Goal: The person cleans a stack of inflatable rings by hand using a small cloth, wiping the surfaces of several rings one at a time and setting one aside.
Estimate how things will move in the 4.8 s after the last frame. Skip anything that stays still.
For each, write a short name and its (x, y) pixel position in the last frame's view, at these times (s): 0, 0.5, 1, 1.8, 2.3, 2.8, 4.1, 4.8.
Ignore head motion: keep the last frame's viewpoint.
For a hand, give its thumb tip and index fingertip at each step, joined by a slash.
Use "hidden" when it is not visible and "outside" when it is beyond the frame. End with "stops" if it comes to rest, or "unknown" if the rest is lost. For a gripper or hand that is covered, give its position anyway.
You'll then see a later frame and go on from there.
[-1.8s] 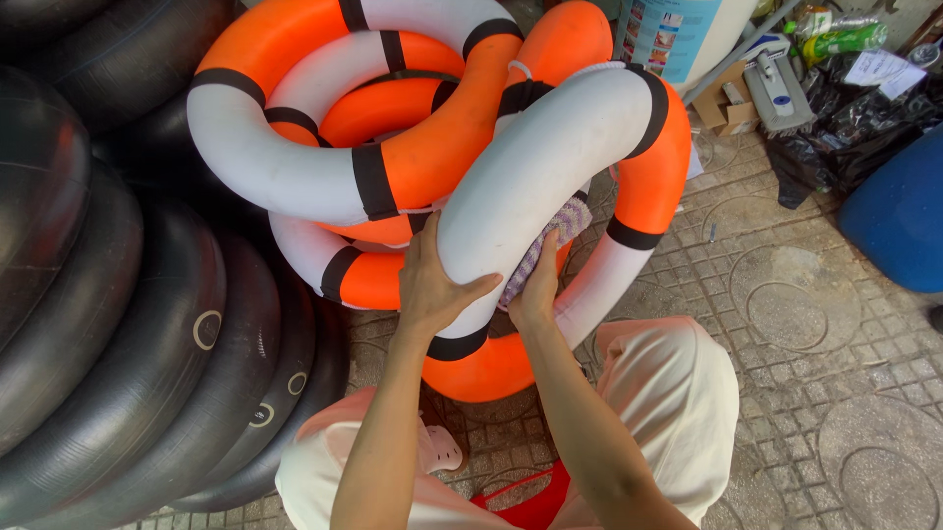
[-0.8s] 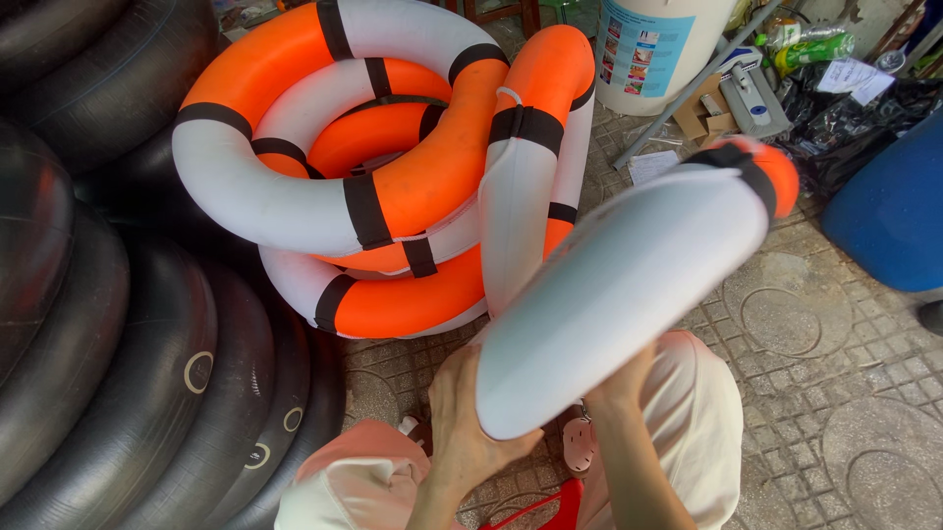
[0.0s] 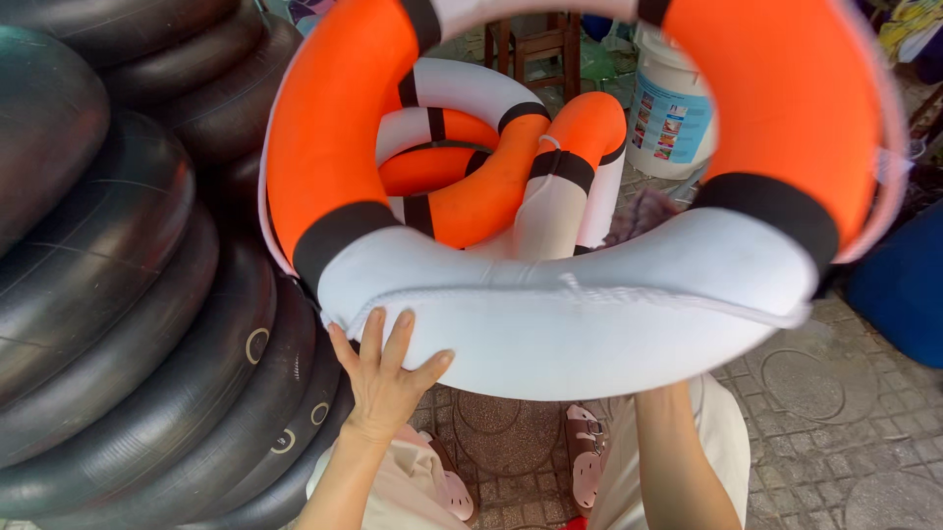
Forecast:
orange and white inflatable ring: (575, 162) (476, 207) (466, 201) (498, 214) (505, 227) (511, 225) (496, 216) (508, 225)
purple and white striped cloth: (644, 216) (621, 343) (592, 268) (454, 335) (358, 343) (338, 331) (627, 264) (453, 361)
left hand: (445, 351)/(449, 345) (340, 385)/(343, 362) (358, 369)/(379, 344) (379, 384)/(370, 355) (369, 378)/(365, 355) (383, 379)/(371, 360) (357, 337)/(363, 315) (360, 286)/(348, 263)
right hand: (668, 256)/(642, 246) (648, 295)/(620, 279) (561, 294)/(568, 267) (442, 369)/(437, 337) (367, 405)/(339, 397) (353, 387)/(328, 376) (614, 290)/(603, 268) (466, 412)/(432, 401)

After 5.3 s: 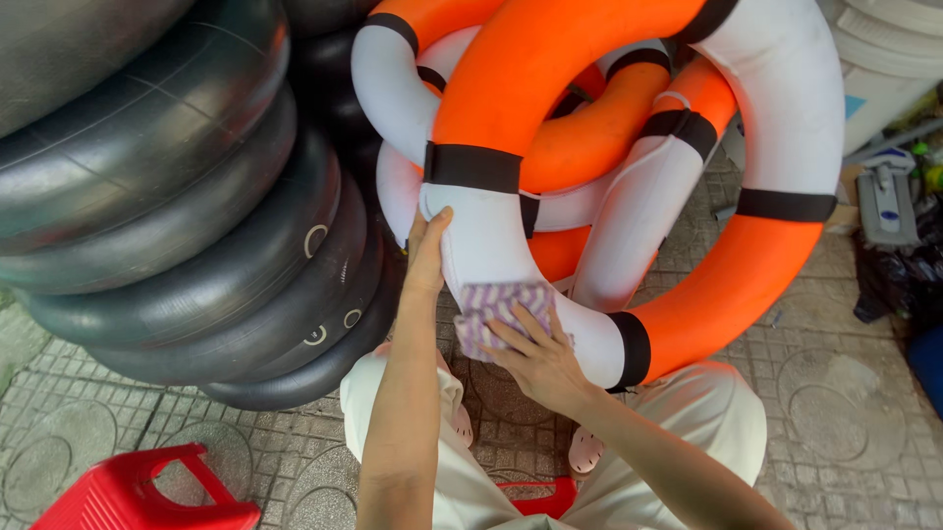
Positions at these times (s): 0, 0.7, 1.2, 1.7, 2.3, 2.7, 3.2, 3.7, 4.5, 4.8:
orange and white inflatable ring: (626, 169) (582, 179) (563, 177) (593, 181) (613, 190) (663, 185) outside outside (875, 504) (813, 434)
purple and white striped cloth: (501, 317) (674, 307) (740, 243) (543, 278) (736, 7) (768, 191) outside outside outside outside
left hand: (449, 212)/(440, 184) (427, 202)/(429, 186) (405, 188)/(414, 177) (425, 195)/(426, 176) (481, 216)/(465, 174) (602, 286)/(563, 187) outside/(922, 298) (904, 478)/(915, 382) (782, 484)/(799, 451) (775, 374)/(782, 342)
right hand: (508, 361)/(480, 344) (646, 327)/(645, 297) (727, 276)/(708, 250) (549, 311)/(546, 282) (709, 30)/outside (867, 132)/(787, 126) outside outside outside outside

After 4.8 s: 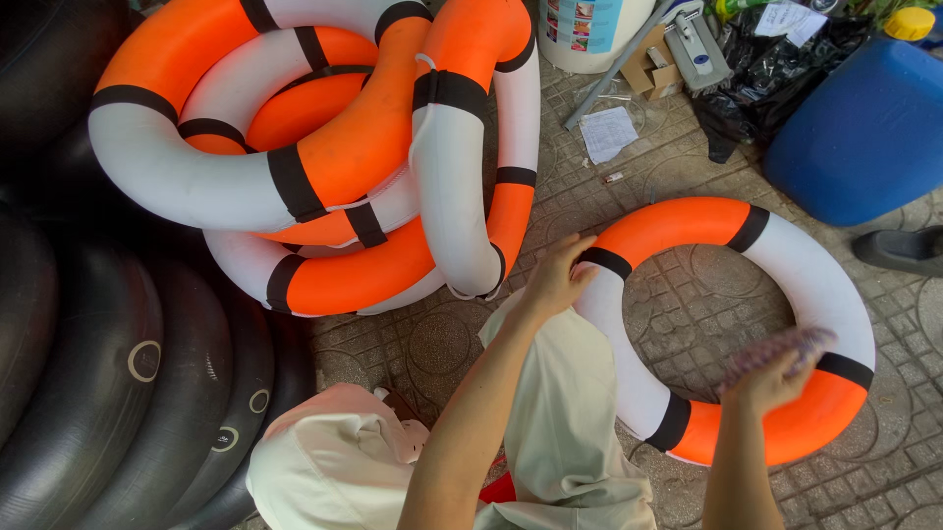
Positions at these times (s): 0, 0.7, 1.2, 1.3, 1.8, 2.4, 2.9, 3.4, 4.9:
orange and white inflatable ring: (474, 144) (435, 112) (446, 120) (444, 90) (139, 31) (163, 107) (174, 111) (173, 107) (175, 103)
purple and white striped cloth: (774, 358) (475, 163) (499, 183) (501, 167) (193, 184) (336, 154) (261, 264) (339, 177) (360, 191)
left hand: (596, 270)/(593, 239) (429, 159)/(380, 146) (466, 184)/(414, 160) (455, 188)/(406, 156) (237, 286)/(263, 245) (262, 275)/(287, 263) (268, 289)/(293, 258) (281, 274)/(296, 264) (266, 276)/(285, 268)
right hand: (792, 350)/(791, 338) (492, 147)/(474, 144) (508, 158)/(495, 151) (509, 156)/(495, 138) (218, 239)/(188, 211) (360, 149)/(362, 140) (283, 294)/(257, 277) (345, 201)/(323, 182) (382, 223)/(358, 206)

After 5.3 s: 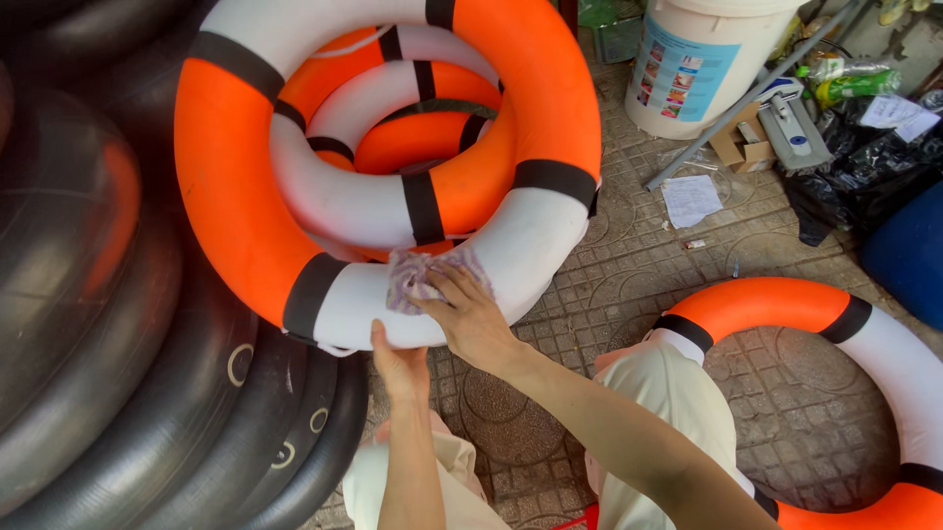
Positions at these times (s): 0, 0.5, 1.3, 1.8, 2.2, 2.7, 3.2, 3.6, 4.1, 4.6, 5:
orange and white inflatable ring: (387, 147) (394, 140) (453, 153) (403, 148) (407, 173) (394, 170) (381, 145) (388, 155) (395, 163) (385, 183) (384, 176)
purple and white striped cloth: (435, 280) (536, 184) (452, 266) (429, 288) (549, 211) (490, 263) (509, 297) (566, 230) (547, 271) (484, 272) (505, 233)
left hand: (375, 324)/(388, 306) (292, 290)/(249, 318) (413, 300)/(386, 301) (373, 312)/(355, 311) (364, 320)/(360, 319) (331, 321)/(350, 306) (378, 322)/(398, 291) (393, 305)/(397, 284) (388, 335)/(393, 311) (371, 370)/(376, 339) (362, 355)/(369, 331)
right hand: (446, 307)/(425, 289) (541, 210)/(529, 191) (451, 298)/(443, 274) (442, 339)/(419, 324) (555, 250)/(543, 233) (508, 311)/(494, 296) (500, 327)/(497, 300) (550, 255)/(555, 229) (517, 302)/(521, 272) (476, 325)/(460, 311) (478, 276)/(470, 266)

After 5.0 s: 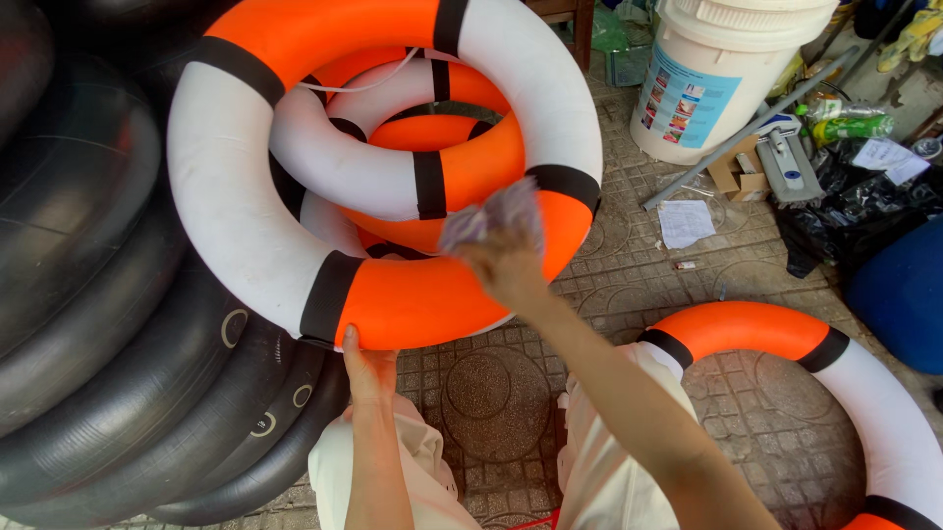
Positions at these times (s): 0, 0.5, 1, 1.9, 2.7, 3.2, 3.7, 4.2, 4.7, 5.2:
orange and white inflatable ring: (385, 159) (429, 172) (384, 170) (455, 156) (467, 176) (410, 161) (387, 156) (390, 167) (396, 171) (391, 163)
purple and white striped cloth: (494, 221) (509, 274) (508, 266) (437, 268) (464, 277) (551, 217) (522, 267) (519, 233) (330, 307) (565, 226)
left hand: (350, 328)/(359, 308) (313, 335)/(325, 313) (264, 336)/(278, 307) (401, 327)/(425, 295) (364, 324)/(383, 295) (353, 311)/(372, 277) (384, 285)/(381, 268) (329, 340)/(358, 275) (372, 320)/(382, 267) (316, 329)/(342, 270)
right hand: (465, 260)/(459, 250) (478, 285)/(482, 286) (498, 293)/(486, 273) (435, 318)/(420, 298) (464, 311)/(483, 293) (540, 270)/(557, 277) (535, 276)/(545, 254) (536, 271)/(556, 255) (331, 359)/(287, 337) (569, 245)/(574, 217)

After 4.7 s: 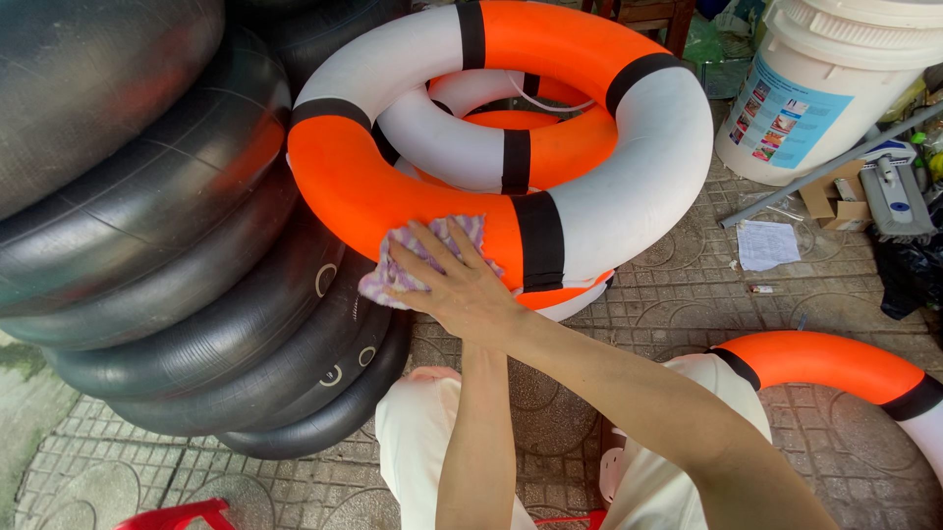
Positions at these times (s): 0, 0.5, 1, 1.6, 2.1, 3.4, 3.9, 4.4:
orange and white inflatable ring: (500, 144) (495, 137) (495, 140) (522, 128) (537, 105) (503, 132) (553, 122) (542, 124)
purple and white striped cloth: (424, 259) (654, 214) (631, 175) (623, 213) (573, 234) (579, 219) (706, 239) (667, 265)
left hand: (452, 281)/(469, 234) (403, 281)/(429, 234) (397, 289)/(428, 243) (420, 237)/(463, 197) (444, 198)/(478, 156) (418, 260)/(439, 214) (401, 207)/(403, 210) (562, 279)/(582, 169)
right hand: (418, 306)/(387, 278) (654, 233)/(664, 206) (632, 203)/(637, 186) (632, 242)/(633, 220) (589, 255)/(588, 247) (605, 216)/(604, 192) (712, 220)/(684, 201) (675, 247)/(657, 230)

